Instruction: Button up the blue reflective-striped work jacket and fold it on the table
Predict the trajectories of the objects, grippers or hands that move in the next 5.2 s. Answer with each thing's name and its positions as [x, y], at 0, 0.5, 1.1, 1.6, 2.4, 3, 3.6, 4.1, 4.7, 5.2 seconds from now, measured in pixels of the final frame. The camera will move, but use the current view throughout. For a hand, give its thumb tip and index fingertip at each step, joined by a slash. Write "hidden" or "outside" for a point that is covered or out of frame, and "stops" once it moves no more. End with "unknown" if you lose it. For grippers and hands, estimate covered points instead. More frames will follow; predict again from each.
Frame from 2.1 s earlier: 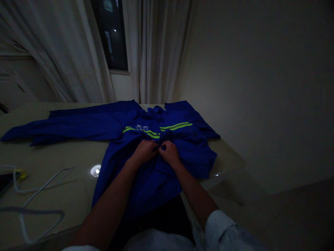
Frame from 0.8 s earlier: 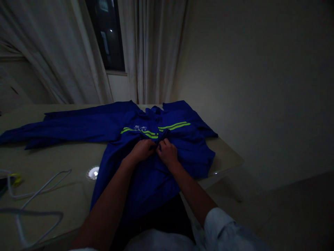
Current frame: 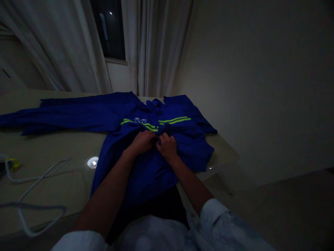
blue reflective-striped work jacket: [155, 143] [154, 143] [157, 144] [160, 143] [162, 142] [164, 144] [159, 143] [155, 136] stops
left hand: [153, 141]/[156, 141] [151, 141]/[154, 142] [151, 140]/[157, 140] [167, 158]/[169, 160] [163, 153]/[166, 147] [168, 227]/[182, 218] [166, 121]/[161, 115] [159, 111]/[157, 112] [153, 127]/[158, 124] [158, 129]/[159, 130]
right hand: [158, 141]/[159, 140] [158, 141]/[159, 140] [164, 136]/[162, 136] [174, 163]/[171, 163] [175, 174]/[170, 166] [177, 176]/[169, 160] [207, 136]/[207, 137] [208, 135]/[207, 138] [158, 130]/[162, 127] [162, 130]/[162, 124]

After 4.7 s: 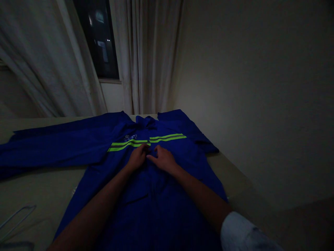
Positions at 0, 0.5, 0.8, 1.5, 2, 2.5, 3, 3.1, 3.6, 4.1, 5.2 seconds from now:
left hand: [144, 152]/[150, 148] [150, 154]/[152, 155] [151, 153]/[152, 153] [150, 154]/[154, 149] [150, 154]/[155, 151] [151, 154]/[154, 153] [150, 154]/[152, 154] [150, 154]/[152, 154] [150, 153]/[151, 153] [149, 153]/[151, 153] [153, 151]/[153, 149]
right hand: [149, 156]/[155, 152] [155, 156]/[155, 147] stops

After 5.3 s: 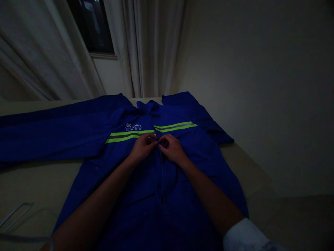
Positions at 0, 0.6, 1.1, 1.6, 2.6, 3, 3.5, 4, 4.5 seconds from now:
blue reflective-striped work jacket: [156, 155] [156, 155] [155, 156] [155, 156] [155, 156] [155, 154] [157, 163] [157, 159] [157, 159]
left hand: [159, 142]/[157, 139] [159, 142]/[154, 139] [158, 140]/[151, 137] [158, 140]/[149, 137] [156, 146]/[159, 143] [157, 144]/[161, 138] [156, 159]/[157, 154] [159, 167]/[160, 167] [161, 163]/[161, 165]
right hand: [159, 146]/[159, 142] [159, 144]/[157, 143] [158, 145]/[157, 144] [158, 145]/[158, 143] [157, 142]/[158, 139] [155, 148]/[156, 145] [176, 168]/[172, 163] [164, 167]/[165, 160] [168, 165]/[167, 162]

